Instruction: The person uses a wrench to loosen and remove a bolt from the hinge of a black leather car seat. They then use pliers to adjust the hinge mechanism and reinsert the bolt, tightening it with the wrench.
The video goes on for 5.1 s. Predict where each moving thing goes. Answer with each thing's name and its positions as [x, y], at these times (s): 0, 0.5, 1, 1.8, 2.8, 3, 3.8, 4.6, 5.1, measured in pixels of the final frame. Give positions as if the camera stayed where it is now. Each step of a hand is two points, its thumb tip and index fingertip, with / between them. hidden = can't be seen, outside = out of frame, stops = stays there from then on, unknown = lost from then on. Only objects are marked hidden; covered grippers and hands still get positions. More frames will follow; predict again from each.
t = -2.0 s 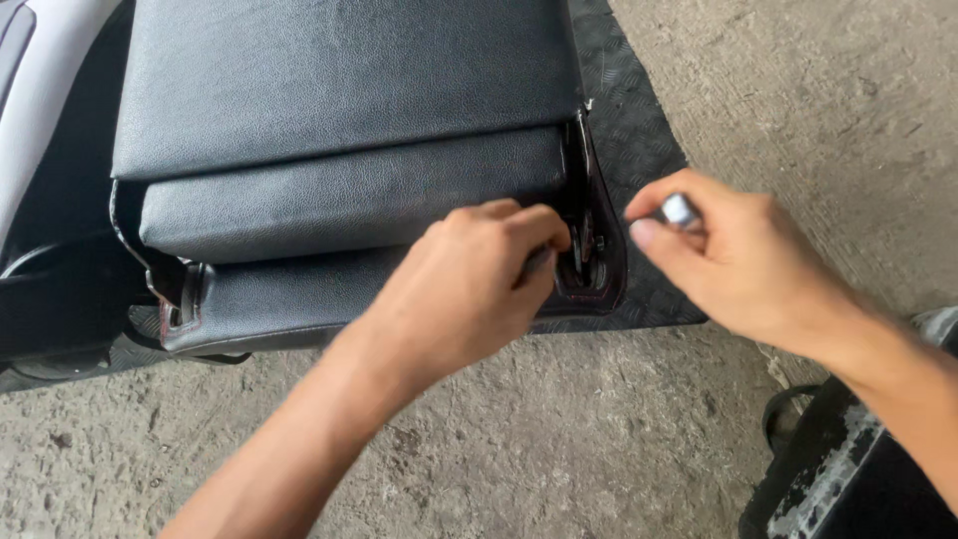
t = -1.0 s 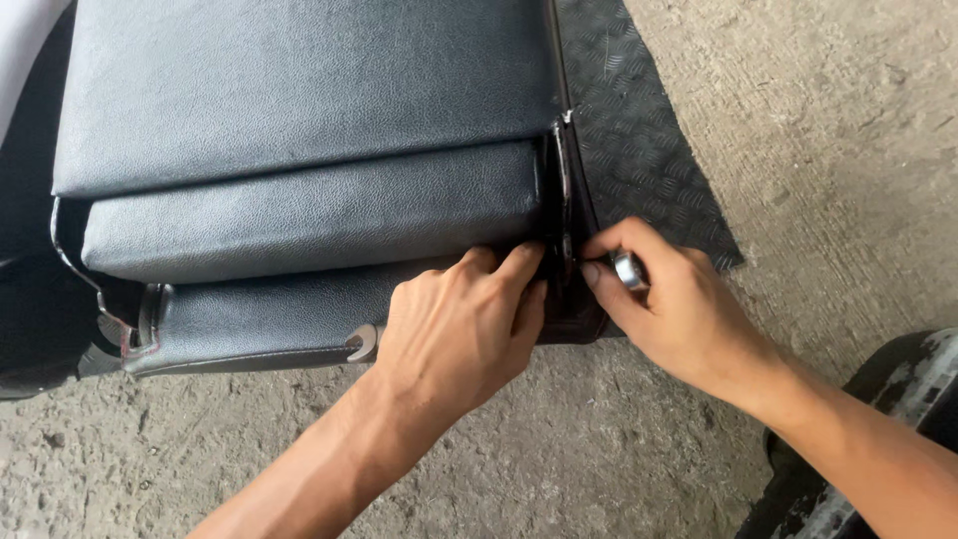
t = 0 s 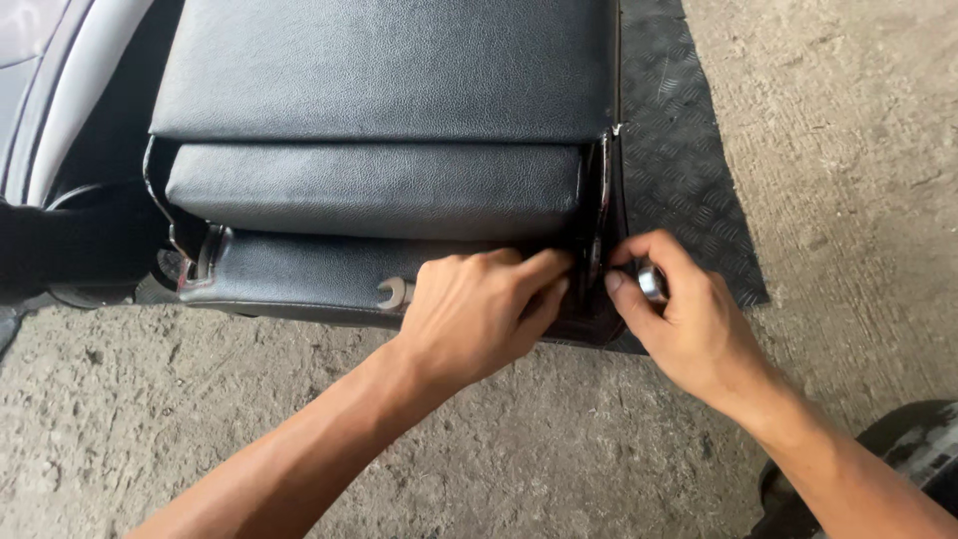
shiny silver ring wrench: [651, 283] [687, 310] [629, 395] [647, 443] stops
dark open-end wrench: [400, 292] [405, 283] [376, 303] [656, 241] [717, 331] [708, 351] [688, 191] [639, 252] [746, 254]
left hand: [556, 287]/[561, 257] [545, 318]/[558, 276] [539, 290]/[561, 256] [684, 271]/[698, 242] [558, 360]/[580, 323] [561, 352]/[569, 325] [568, 336]/[583, 316] [562, 329]/[579, 315] [562, 336]/[599, 297]
right hand: [615, 283]/[621, 266] [650, 301]/[660, 277] [617, 406]/[624, 407] [649, 300]/[668, 218] [676, 320]/[701, 293] [667, 349]/[685, 323] [660, 222]/[682, 198] [602, 262]/[617, 226] [696, 253]/[743, 227]

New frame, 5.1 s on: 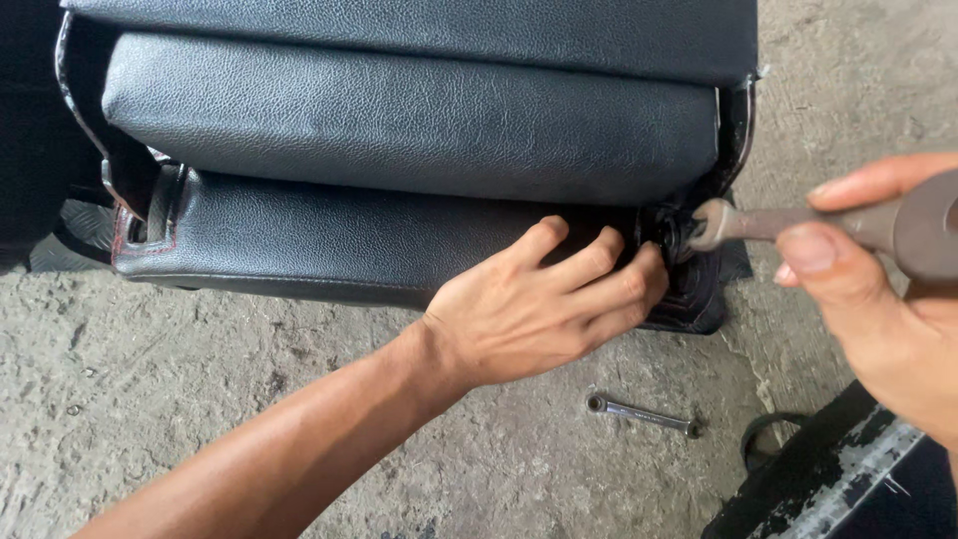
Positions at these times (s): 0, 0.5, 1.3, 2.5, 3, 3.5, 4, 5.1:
dark open-end wrench: [838, 226] [731, 255] [922, 199] [727, 253] [732, 251] [738, 256] [747, 265] [749, 254]
left hand: [610, 312]/[658, 270] [606, 307]/[632, 271] [602, 310]/[635, 272] [614, 339]/[631, 252] [632, 331]/[624, 232] [637, 334]/[633, 242] [629, 339]/[636, 257] [648, 322]/[633, 236]
right hand: [786, 223]/[828, 197] [698, 276]/[730, 225] [953, 170]/[880, 171] [670, 262]/[675, 250] [671, 262]/[679, 248] [676, 270]/[679, 255] [683, 275]/[686, 261] [687, 264]/[688, 250]

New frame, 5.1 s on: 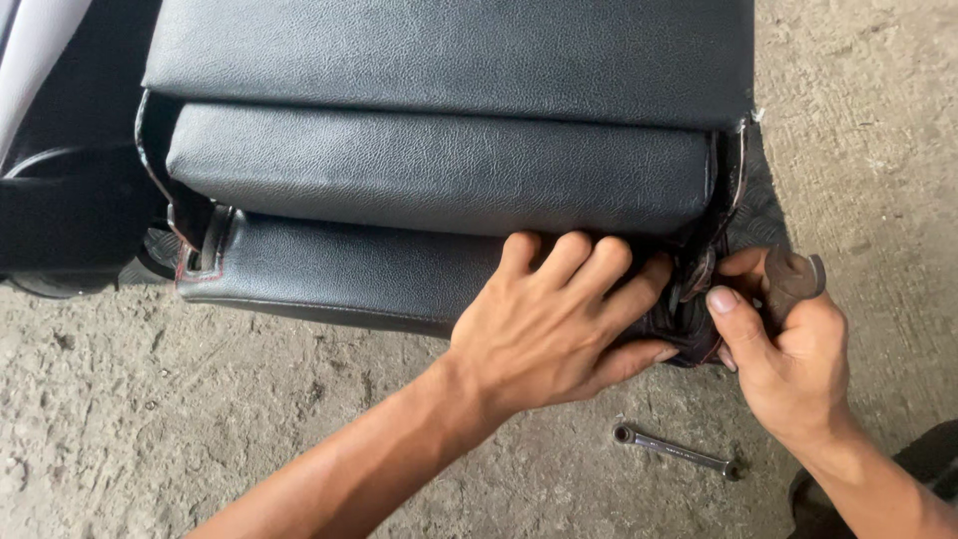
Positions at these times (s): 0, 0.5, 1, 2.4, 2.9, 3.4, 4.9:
dark open-end wrench: [786, 287] [782, 286] [779, 287] hidden [832, 367] [787, 401] [792, 322]
left hand: [665, 357]/[650, 269] [664, 355]/[649, 265] [666, 352]/[640, 269] [648, 361]/[651, 317] [649, 347]/[654, 299] [649, 351]/[664, 306] [589, 335]/[651, 288]
right hand: [717, 296]/[720, 281] [714, 294]/[717, 277] [711, 295]/[716, 275] [834, 361]/[844, 315] [789, 437]/[806, 403] [780, 462]/[795, 442] [731, 305]/[738, 274]

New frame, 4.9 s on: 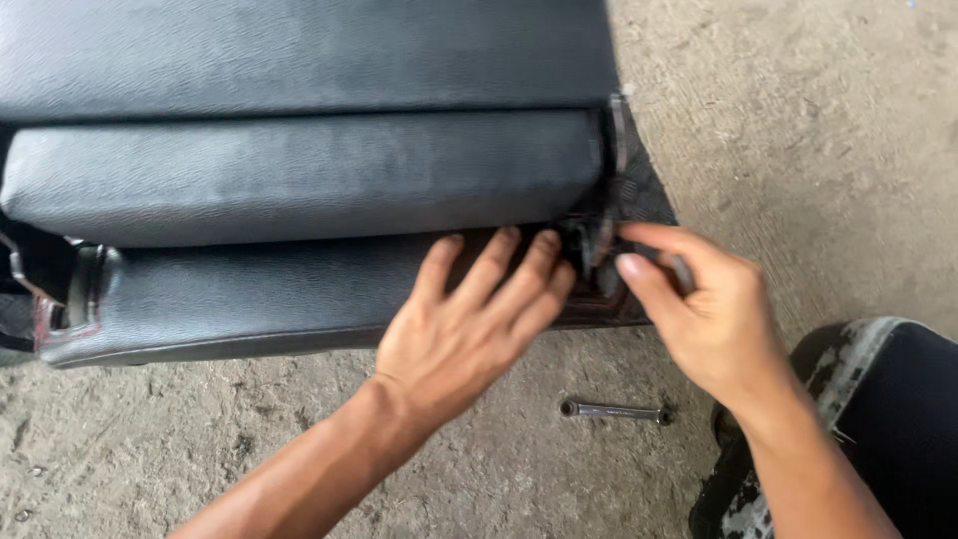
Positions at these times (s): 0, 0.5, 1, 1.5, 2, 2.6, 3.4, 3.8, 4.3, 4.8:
dark open-end wrench: [678, 271] [639, 246] [644, 337] [592, 484] [378, 382] outside [12, 444] [89, 366] [177, 386] [242, 362]
left hand: [515, 318]/[561, 262] [542, 342]/[550, 250] [566, 338]/[544, 238] [546, 502]/[549, 467] [363, 432]/[374, 416] outside [86, 369]/[34, 342] [102, 387]/[75, 380] [202, 377]/[169, 333] [249, 385]/[238, 320]
right hand: [629, 266]/[630, 239] [601, 245]/[606, 227] [620, 322]/[611, 329] [639, 475]/[638, 442] [559, 383]/[548, 375] [278, 302]/[185, 275] [356, 296]/[321, 278] [352, 309]/[318, 289] [368, 312]/[335, 297] [382, 324]/[332, 302]

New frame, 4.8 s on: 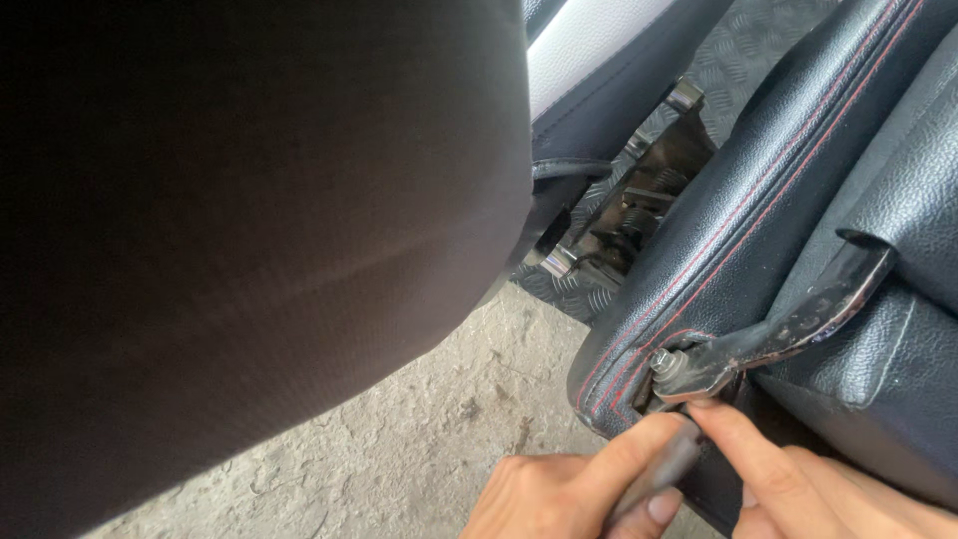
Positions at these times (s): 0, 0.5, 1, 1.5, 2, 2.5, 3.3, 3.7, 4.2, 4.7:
dark open-end wrench: [659, 472] [644, 475] [653, 463] [649, 466] [568, 479] [686, 471] [813, 379] [879, 344] [884, 352] [822, 405]
left hand: [664, 511]/[670, 416] [650, 510]/[671, 418] [651, 503]/[669, 412] [625, 502]/[661, 416] [620, 475]/[615, 445] [715, 459]/[693, 475] [784, 400]/[852, 314] [819, 403]/[917, 287] [841, 398]/outside [871, 535]/[906, 342]
right hand: [746, 490]/[706, 419] [774, 497]/[738, 427] [780, 481]/[748, 407] [757, 494]/[708, 420] [756, 488]/[706, 405] [743, 483]/[688, 405] [705, 487]/[679, 410] [757, 472]/[707, 407] [740, 478]/[711, 402] outside

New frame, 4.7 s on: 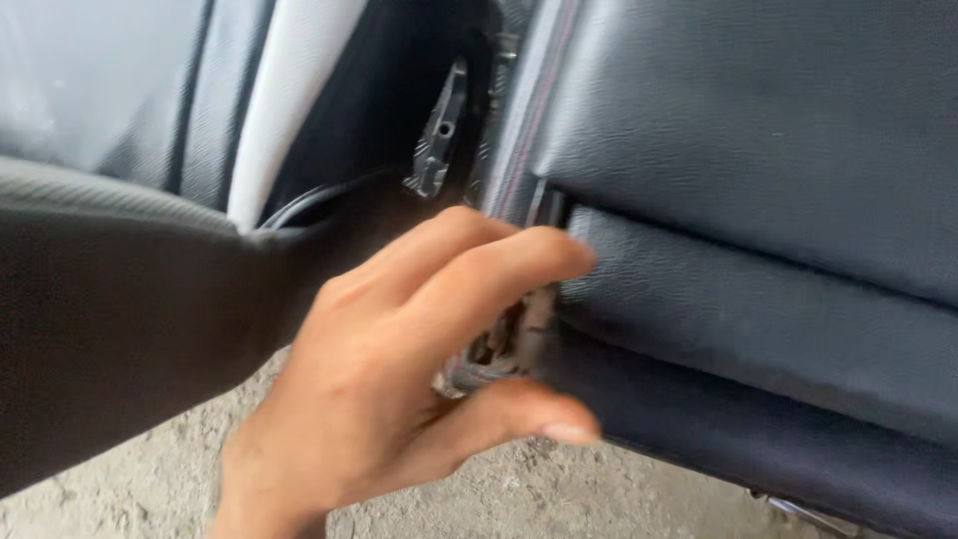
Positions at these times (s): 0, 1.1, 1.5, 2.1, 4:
shiny silver ring wrench: [808, 517] outside outside [683, 412] [669, 145]
dark open-end wrench: [531, 322] [514, 255] [536, 245] [579, 239] [754, 271]
left hand: [591, 410]/[578, 248] [552, 311]/[533, 208] [583, 323]/[560, 208] [674, 297]/[690, 116] [353, 410]/[526, 295]
right hand: [734, 483]/[722, 431] [697, 462]/[701, 424] [606, 493]/[602, 462] [721, 427]/[819, 297] [769, 219]/[756, 236]

